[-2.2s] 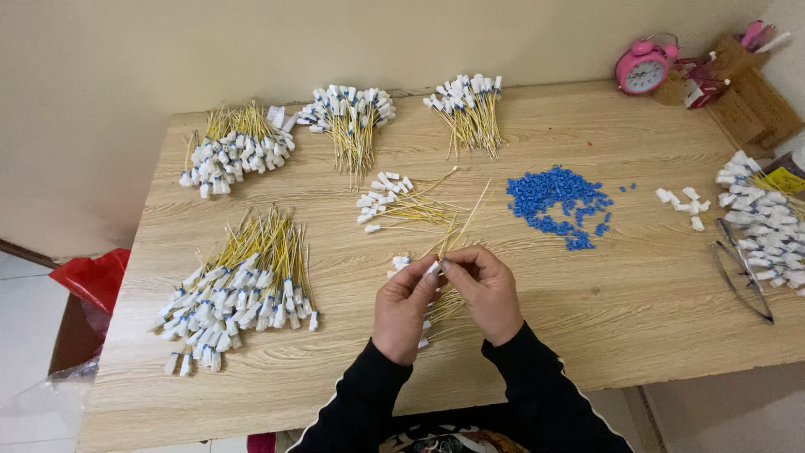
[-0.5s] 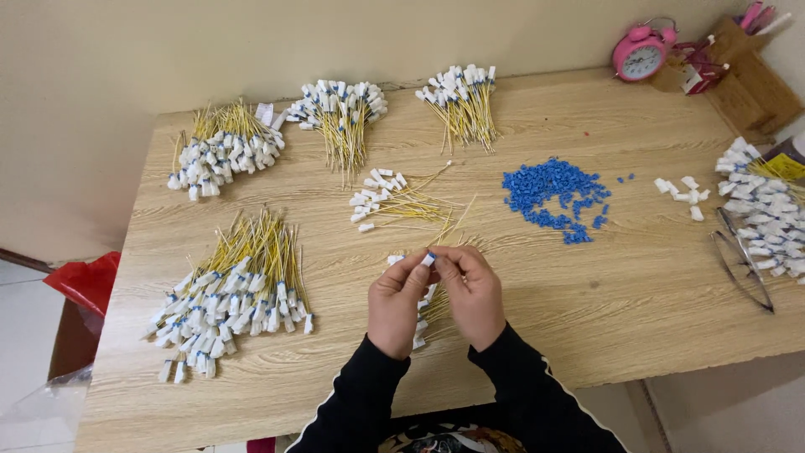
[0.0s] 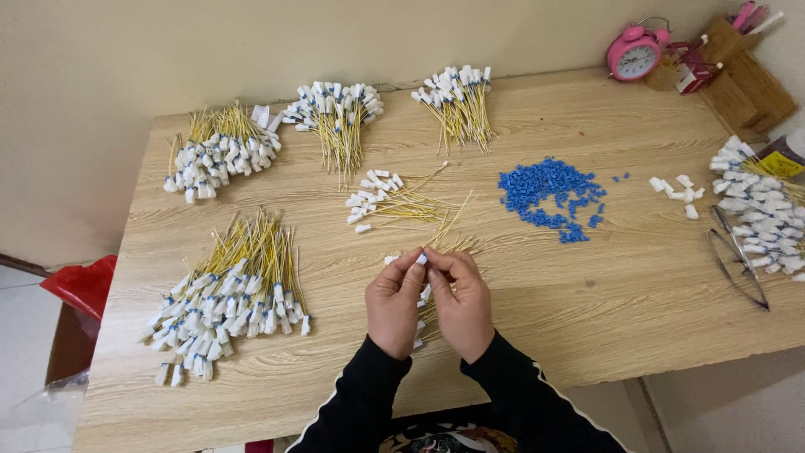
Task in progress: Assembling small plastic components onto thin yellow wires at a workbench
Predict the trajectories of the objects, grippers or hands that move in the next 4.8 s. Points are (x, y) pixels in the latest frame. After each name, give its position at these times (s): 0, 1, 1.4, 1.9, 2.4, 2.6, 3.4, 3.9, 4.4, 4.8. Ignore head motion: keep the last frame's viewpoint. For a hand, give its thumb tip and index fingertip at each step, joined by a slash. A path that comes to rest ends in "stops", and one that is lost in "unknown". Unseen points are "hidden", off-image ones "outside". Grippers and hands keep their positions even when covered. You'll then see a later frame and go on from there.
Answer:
yellow wire with white connector: (391, 223) (391, 223) (386, 223) (396, 231) (433, 249) (434, 250) (436, 246) (441, 249) (447, 250) (454, 249)
small blue plastic clip: hidden hidden hidden (479, 250) (473, 253) (471, 254) (459, 260) (451, 267) stops
left hand: (421, 264)/(422, 248) (369, 243)/(370, 227) (370, 239)/(366, 230) (361, 245)/(361, 234) (382, 257)/(384, 246) (392, 264)/(390, 253) (408, 268)/(407, 255) (412, 271)/(410, 257) (416, 273)/(413, 258) (421, 274)/(422, 258)
right hand: (432, 270)/(424, 252) (503, 197)/(507, 203) (493, 204)/(500, 209) (486, 243)/(488, 237) (477, 251)/(484, 248) (490, 251)/(495, 245) (463, 265)/(456, 253) (455, 268)/(449, 259) (454, 269)/(457, 257) (451, 269)/(451, 253)

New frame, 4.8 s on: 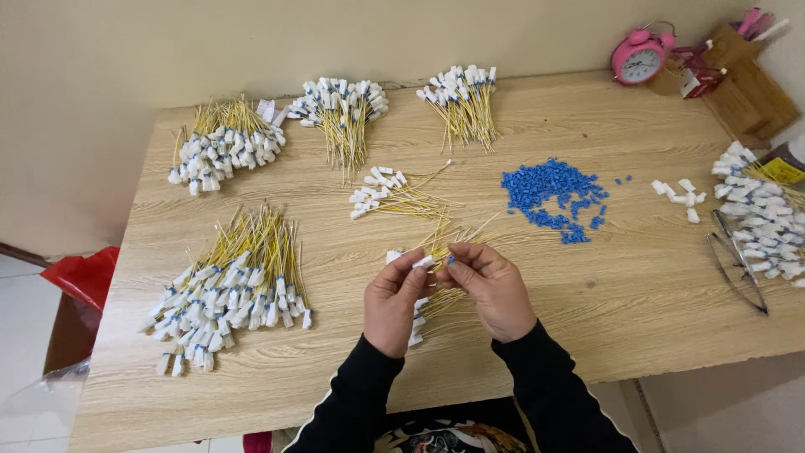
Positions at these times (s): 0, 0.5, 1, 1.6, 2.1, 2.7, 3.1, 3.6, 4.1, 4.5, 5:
yellow wire with white connector: hidden hidden hidden hidden hidden hidden (382, 206) (374, 220) (414, 210) (446, 227) (455, 242)
small blue plastic clip: hidden hidden hidden hidden hidden hidden hidden hidden (491, 232) (472, 251) (464, 264)
left hand: (422, 270)/(423, 253) (427, 273)/(426, 258) (424, 272)/(423, 258) (439, 278)/(435, 259) (441, 274)/(436, 258) (412, 256)/(407, 240) (362, 218)/(355, 205) (365, 249)/(368, 240) (393, 251)/(394, 239) (420, 266)/(419, 252) (426, 280)/(425, 265)
right hand: (452, 265)/(452, 249) (448, 265)/(448, 253) (452, 261)/(450, 255) (445, 259)/(441, 254) (448, 274)/(442, 254) (511, 216)/(519, 211) (502, 214)/(511, 214) (493, 211)/(501, 208) (494, 226)/(492, 232) (478, 252)/(465, 245) (471, 259)/(458, 259)

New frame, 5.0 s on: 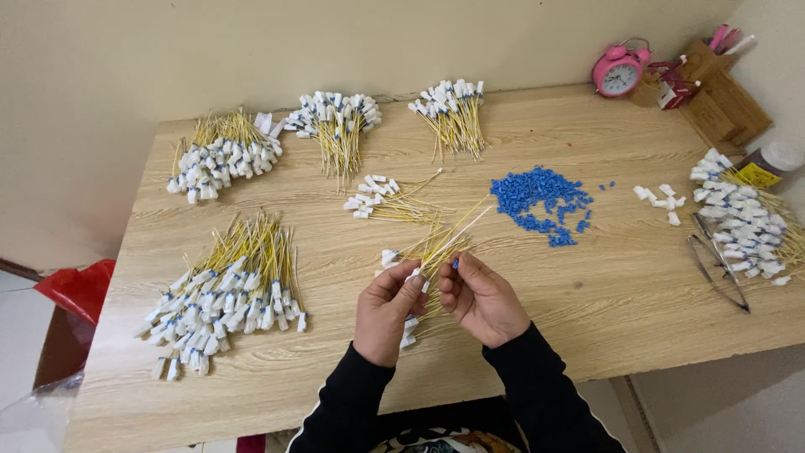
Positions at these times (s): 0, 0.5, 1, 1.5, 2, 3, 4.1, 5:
yellow wire with white connector: (447, 243) (458, 268) (440, 278) (451, 265) (429, 239) (443, 244) hidden hidden
small blue plastic clip: (455, 264) (453, 284) hidden hidden hidden hidden hidden hidden
yellow wire with white connector: hidden hidden hidden hidden hidden hidden (390, 216) (431, 223)
left hand: (419, 280)/(418, 266) (429, 301)/(420, 279) (425, 308)/(416, 288) (419, 302)/(423, 281) (421, 292)/(418, 275) (414, 259)/(416, 248) (368, 225)/(365, 211) (408, 259)/(407, 247)
right hand: (462, 259)/(449, 259) (463, 279)/(450, 280) (458, 307)/(452, 303) (447, 284)/(445, 277) (428, 270)/(425, 268) (500, 249)/(498, 233) (493, 236)/(498, 234) (420, 243)/(422, 236)

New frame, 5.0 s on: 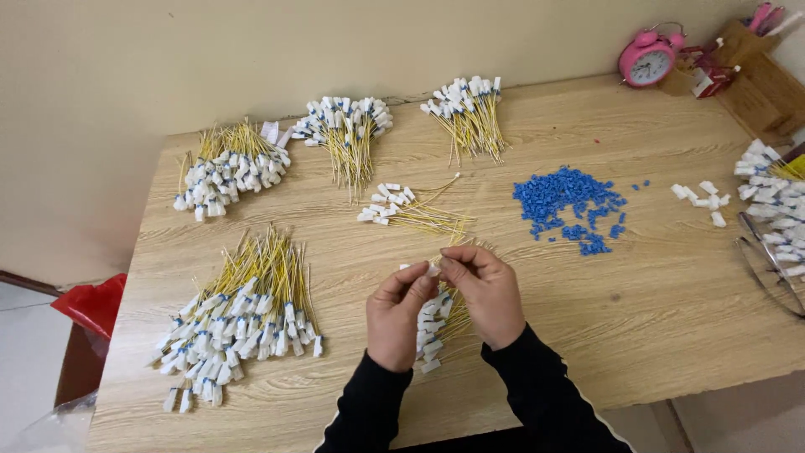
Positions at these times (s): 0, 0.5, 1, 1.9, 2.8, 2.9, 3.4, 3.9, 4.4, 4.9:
yellow wire with white connector: hidden hidden hidden hidden hidden hidden (411, 215) (459, 223) (459, 238) (462, 243)
left hand: (429, 279)/(427, 266) (430, 280)/(428, 271) (437, 276)/(437, 268) (434, 273)/(433, 264) (365, 225)/(361, 208) (369, 227)/(365, 209) (391, 218)/(388, 209) (442, 259)/(434, 247) (451, 280)/(446, 261) (445, 278)/(441, 265)
right hand: (442, 262)/(444, 253) (442, 276)/(436, 262) (448, 282)/(442, 265) (448, 284)/(440, 259) (535, 238)/(542, 242) (538, 242)/(546, 246) (514, 260)/(518, 249) (445, 257)/(445, 246) (454, 270)/(448, 260) (453, 284)/(442, 265)

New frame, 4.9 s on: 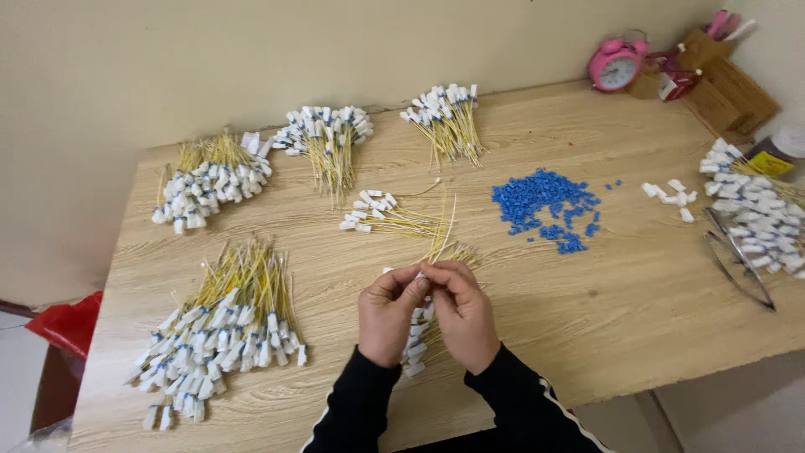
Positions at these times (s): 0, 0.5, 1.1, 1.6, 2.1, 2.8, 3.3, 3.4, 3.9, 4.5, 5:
yellow wire with white connector: hidden hidden (386, 229) (420, 251) (435, 241) (431, 250) (435, 252) (437, 251) (443, 252) (434, 255) (435, 254)
left hand: (427, 281)/(423, 268) (412, 270)/(411, 257) (352, 233)/(347, 222) (396, 267)/(393, 254) (426, 296)/(420, 273) (423, 290)/(420, 268) (424, 290)/(419, 271) stops
right hand: (433, 285)/(422, 267) (532, 240)/(540, 232) (530, 247)/(538, 247) (436, 273)/(435, 262) (429, 275)/(427, 266) (428, 277)/(423, 266) (443, 269)/(443, 256) (437, 275)/(436, 262) (431, 277)/(428, 272) (434, 284)/(426, 272) (435, 284)/(428, 273)

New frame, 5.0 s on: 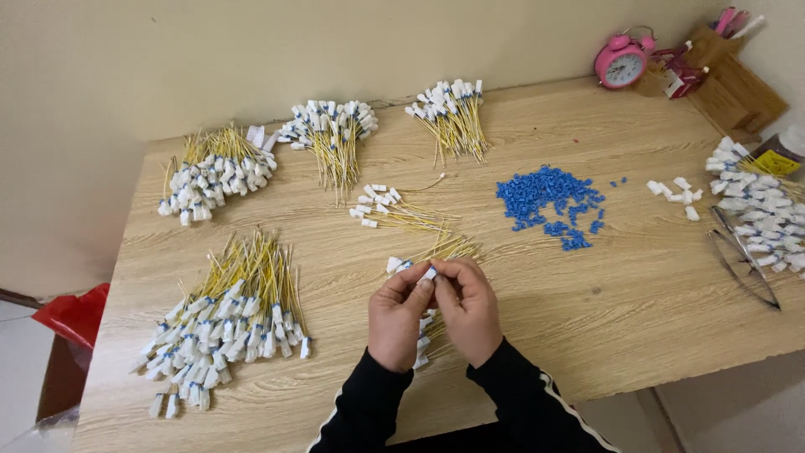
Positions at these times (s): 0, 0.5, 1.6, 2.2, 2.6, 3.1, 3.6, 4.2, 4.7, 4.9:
yellow wire with white connector: hidden hidden hidden (400, 225) (400, 225) (399, 230) (402, 241) (421, 254) (439, 256) (440, 260)
small blue plastic clip: hidden hidden hidden hidden hidden hidden (477, 274) (427, 280) stops
left hand: (432, 282)/(430, 266) (427, 280)/(428, 262) (434, 274)/(433, 257) (423, 272)/(425, 260) (372, 253)/(369, 235) (373, 238)/(371, 227) (372, 253)/(372, 246) (405, 291)/(400, 277) (426, 304)/(420, 293) (419, 301)/(416, 293)
right hand: (440, 277)/(433, 266) (441, 276)/(432, 260) (451, 275)/(441, 257) (506, 238)/(503, 224) (512, 233)/(517, 229) (503, 257)/(499, 252) (480, 274)/(471, 261) (438, 290)/(432, 276) (433, 286)/(432, 278) (433, 293)/(428, 279)

